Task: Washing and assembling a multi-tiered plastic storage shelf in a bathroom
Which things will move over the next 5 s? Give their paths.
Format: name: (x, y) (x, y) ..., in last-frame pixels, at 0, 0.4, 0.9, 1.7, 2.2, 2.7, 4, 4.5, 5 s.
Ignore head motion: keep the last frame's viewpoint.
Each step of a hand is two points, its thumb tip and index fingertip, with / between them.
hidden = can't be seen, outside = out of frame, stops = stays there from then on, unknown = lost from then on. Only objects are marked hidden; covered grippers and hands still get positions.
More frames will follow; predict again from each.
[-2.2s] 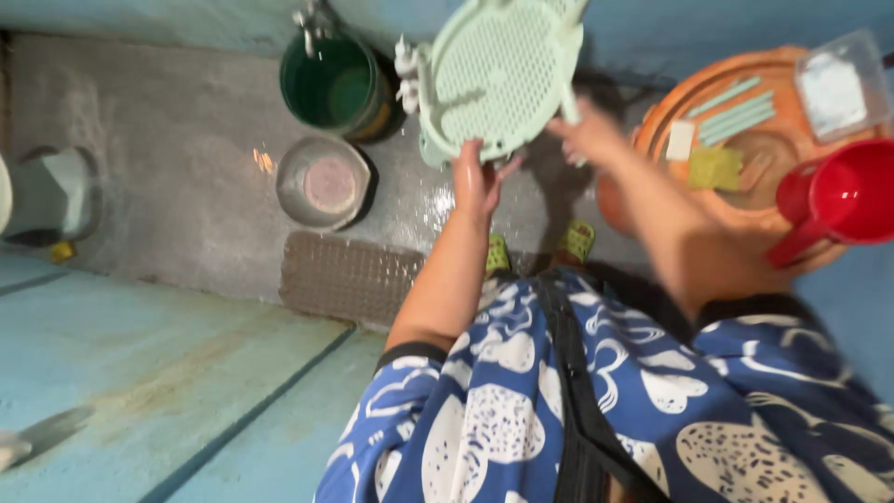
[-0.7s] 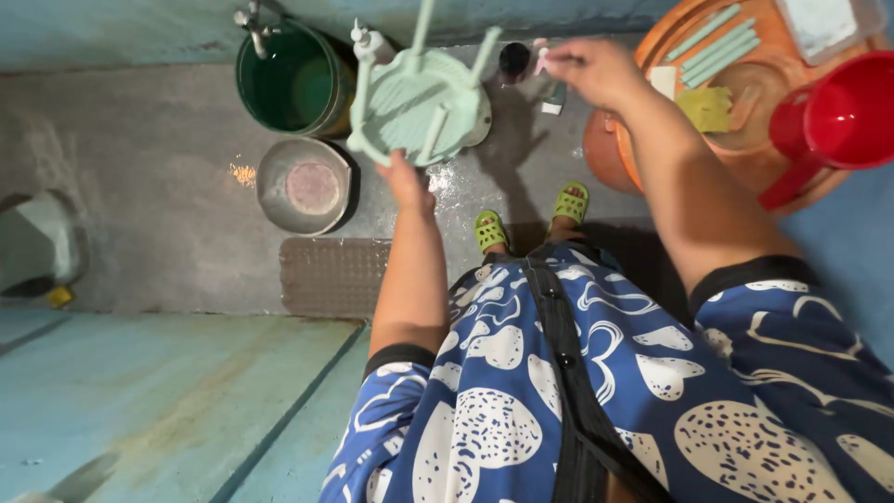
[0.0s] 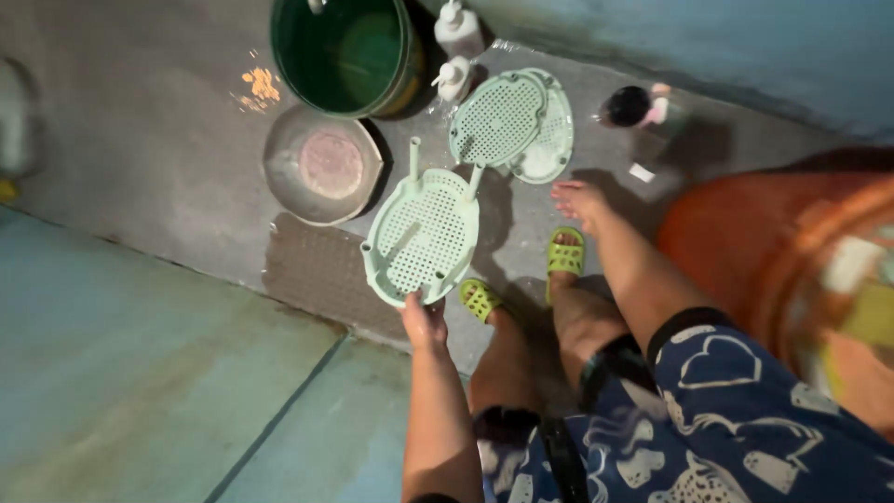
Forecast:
mint perforated shelf tray with legs: (422, 235) (419, 221) (410, 225) (429, 242) (423, 249) (458, 216) (455, 230) (447, 224) (444, 230)
mint perforated oval tray with open sockets: (497, 119) (497, 119) (510, 105) (501, 150) (523, 229) (544, 166) (622, 326) (550, 341) (541, 298)
left hand: (417, 281)/(403, 282) (412, 262)/(405, 265) (397, 258)/(390, 260) (407, 279)/(379, 283) (400, 265)/(378, 256) (421, 250)/(373, 237) (432, 286)/(357, 268) (442, 280)/(366, 253) (444, 273)/(368, 241)
right hand: (551, 184)/(554, 182) (525, 154)/(533, 147) (510, 120)/(552, 136) (535, 193)/(493, 198) (540, 255)/(493, 260) (561, 190)/(502, 203) (473, 311)/(400, 183) (510, 289)/(416, 202) (462, 282)/(386, 143)

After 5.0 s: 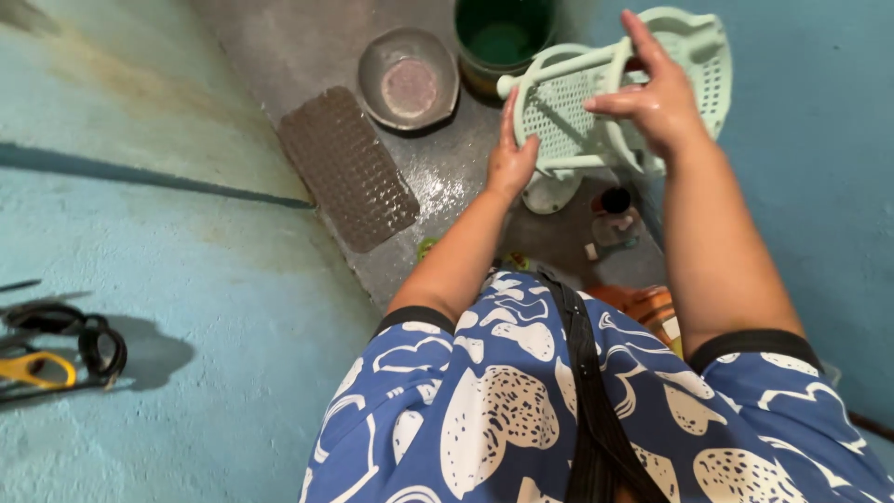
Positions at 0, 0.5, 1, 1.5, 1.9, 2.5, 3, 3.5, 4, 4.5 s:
mint perforated shelf tray with legs: (562, 112) (555, 101) (566, 142) (567, 158) (573, 161) (623, 113) (639, 102) (629, 102) (638, 97) (631, 105)
mint perforated oval tray with open sockets: (673, 87) (661, 64) (637, 74) (632, 82) (633, 77) (617, 19) (606, 16) (604, 12) (607, 19) (599, 33)
left hand: (535, 139)/(515, 86) (531, 118)/(506, 73) (518, 124)/(495, 87) (522, 129)/(503, 87) (524, 112)/(501, 75) (607, 125)/(599, 97) (630, 135)/(602, 115) (725, 37)/outside (682, 36)/(674, 22) (712, 3)/outside
right hand: (589, 112)/(627, 16) (583, 139)/(605, 81) (752, 79)/(794, 56) (702, 120)/(675, 125) (688, 123)/(671, 127) (665, 110)/(678, 119) (652, 128)/(675, 132) (649, 135)/(671, 132) (643, 138)/(678, 131) (649, 135)/(683, 128)

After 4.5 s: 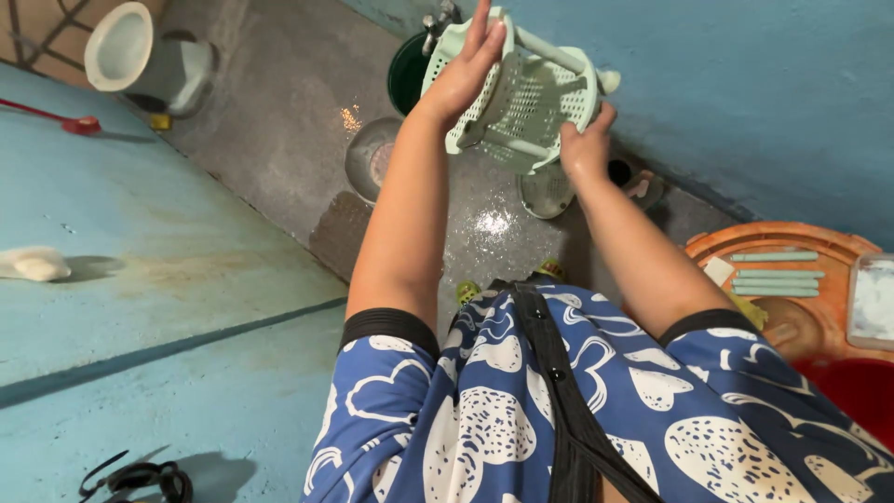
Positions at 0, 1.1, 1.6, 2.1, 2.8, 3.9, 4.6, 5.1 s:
mint perforated shelf tray with legs: (542, 109) (588, 194) (576, 248) (546, 249) (539, 248) (549, 192) (538, 196) (570, 242)
mint perforated oval tray with open sockets: (464, 81) (537, 119) (545, 174) (537, 180) (532, 177) (608, 128) (587, 130) (593, 160)
left hand: (505, 31)/(491, 3) (509, 116)/(495, 63) (482, 184)/(484, 184) (447, 182)/(479, 194) (441, 187)/(465, 192) (486, 181)/(490, 144) (495, 187)/(491, 154) (537, 210)/(512, 189)
right hand: (572, 125)/(601, 103) (619, 212)/(650, 198) (626, 251)/(630, 235) (606, 218)/(603, 212) (611, 195)/(604, 202) (683, 115)/(676, 127) (758, 304)/(750, 317) (746, 278)/(771, 290)

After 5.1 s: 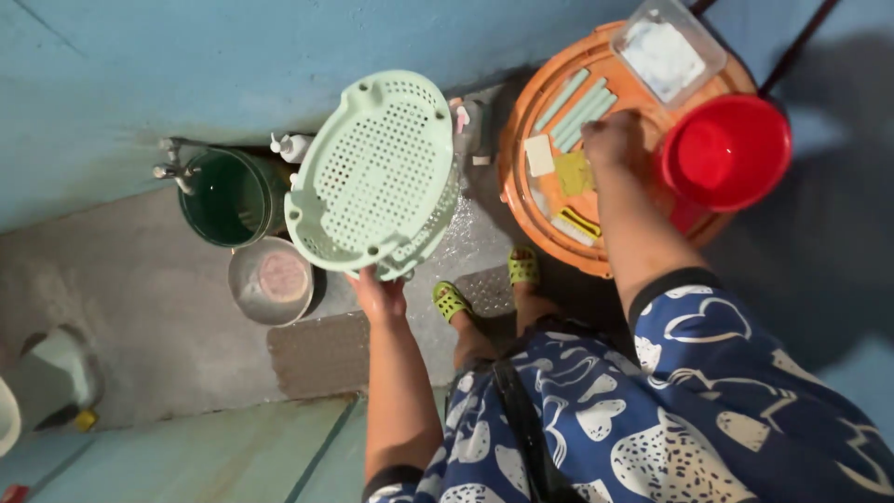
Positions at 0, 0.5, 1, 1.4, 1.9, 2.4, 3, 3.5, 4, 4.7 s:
mint perforated shelf tray with legs: (422, 243) (429, 226) (404, 205) (361, 224) (385, 220) (389, 230) (400, 216) (393, 216) (353, 253) (317, 241)
mint perforated oval tray with open sockets: (370, 170) (380, 150) (373, 119) (361, 119) (372, 131) (392, 151) (400, 132) (403, 123) (377, 158) (359, 170)
mint plastic rod: (588, 123) (581, 124) (488, 84) (352, 264) (348, 265) (402, 181) (408, 174) (401, 186) (376, 244) (381, 244)
mint plastic rod: (583, 115) (583, 115) (583, 115) (583, 115) (583, 115) (583, 115) (580, 113) (320, 162) (168, 347) (129, 323)
left hand: (368, 252)/(339, 250) (373, 220)/(357, 223) (357, 235)/(328, 220) (332, 252)/(300, 228) (342, 247)/(320, 232) (367, 251)/(337, 240) (378, 227)/(343, 227) (344, 233)/(318, 211) (312, 269)/(285, 239) (293, 270)/(262, 240)
right hand: (578, 128)/(603, 120) (581, 114)/(611, 117) (520, 70)/(524, 44) (385, 203)/(371, 209) (388, 198)/(393, 198) (551, 117)/(542, 122) (576, 101)/(591, 105) (356, 119)/(344, 96) (252, 221)/(244, 206) (226, 224)/(222, 213)

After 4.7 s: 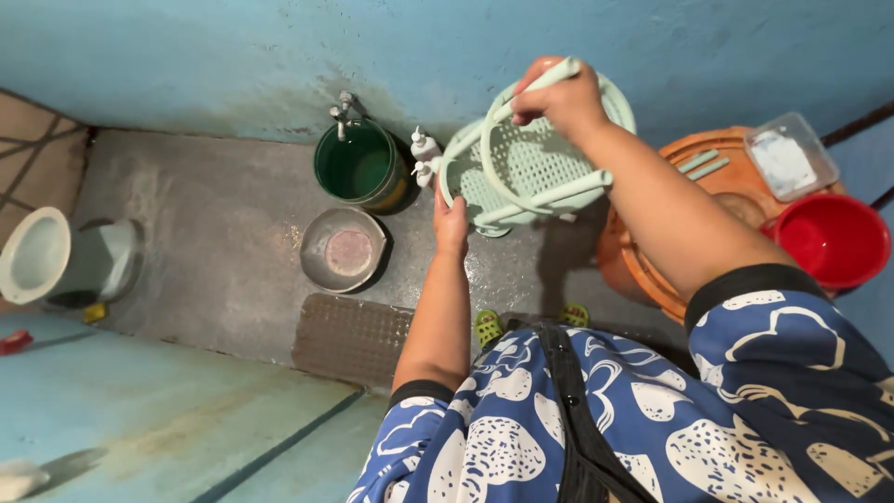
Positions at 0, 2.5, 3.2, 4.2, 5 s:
mint perforated shelf tray with legs: (486, 189) (540, 165) (441, 170) (454, 168) (487, 234)
mint perforated oval tray with open sockets: (553, 144) (551, 81) (467, 107) (483, 109) (502, 168)
mint plastic rod: (570, 190) (430, 49) (383, 76) (405, 76) (442, 104)
mint plastic rod: (538, 88) (510, 3) hidden hidden (520, 68)
mint plastic rod: (707, 169) (607, 183) (569, 148) (553, 159) (525, 216)
mint plastic rod: (697, 161) (697, 161) hidden hidden (661, 197)
left hand: (459, 201)/(442, 172) (503, 159)/(497, 144) (468, 204)/(459, 192) (476, 198)/(471, 185) (499, 230)/(493, 240)
right hand: (507, 110)/(513, 100) (586, 154)/(590, 155) (587, 150)/(575, 128) (565, 160)/(551, 151) (645, 190)/(645, 191)

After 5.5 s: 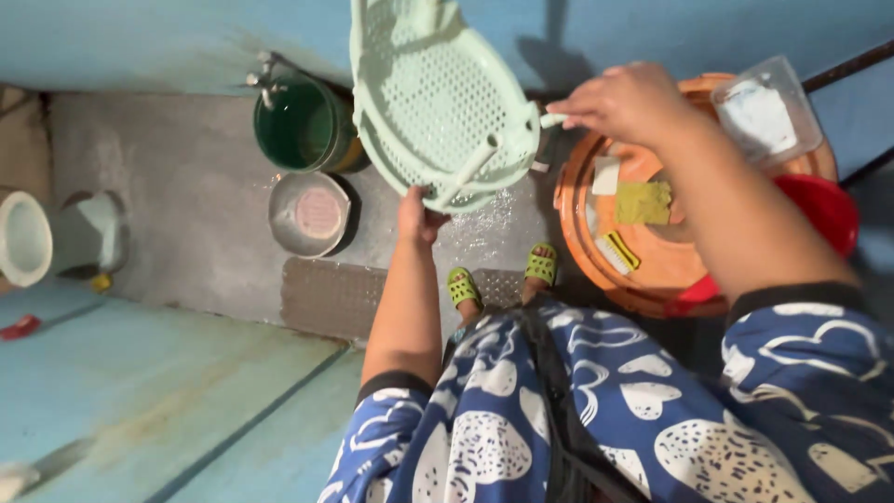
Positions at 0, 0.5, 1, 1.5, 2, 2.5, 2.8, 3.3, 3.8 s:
mint perforated shelf tray with legs: (426, 175) (384, 167) (355, 161) (350, 163) (364, 166) (392, 181) (366, 202) (334, 229) (365, 254)
mint perforated oval tray with open sockets: (441, 101) (417, 94) (397, 88) (383, 84) (392, 81) (377, 115) (351, 135) (308, 179) (341, 219)
mint plastic rod: (359, 31) (315, 29) (273, 25) (250, 20) (268, 23) (240, 110) (230, 143) (217, 183) (276, 229)
mint plastic rod: (425, 14) hidden hidden hidden hidden hidden hidden (245, 148) (288, 186)
mint plastic rod: (471, 168) (477, 150) (484, 143) (464, 155) (464, 133) (437, 103) (403, 116) (343, 163) (372, 221)
mint plastic rod: (556, 119) (507, 132) (501, 110) (493, 118) (496, 99) (471, 53) (426, 75) (336, 118) (362, 167)
left hand: (427, 193)/(428, 182) (398, 202)/(397, 187) (381, 203)/(381, 183) (377, 196)/(376, 181) (390, 197)/(388, 179) (410, 211)/(413, 203) (385, 224)/(392, 220) (349, 247)/(348, 244) (371, 253)/(370, 255)
right hand: (569, 122)/(551, 113) (529, 133)/(549, 133) (520, 113)/(517, 87) (512, 109)/(508, 85) (491, 112)/(487, 69) (450, 133)/(462, 127) (424, 152)/(423, 142) (393, 145)/(400, 148) (488, 227)/(492, 223)

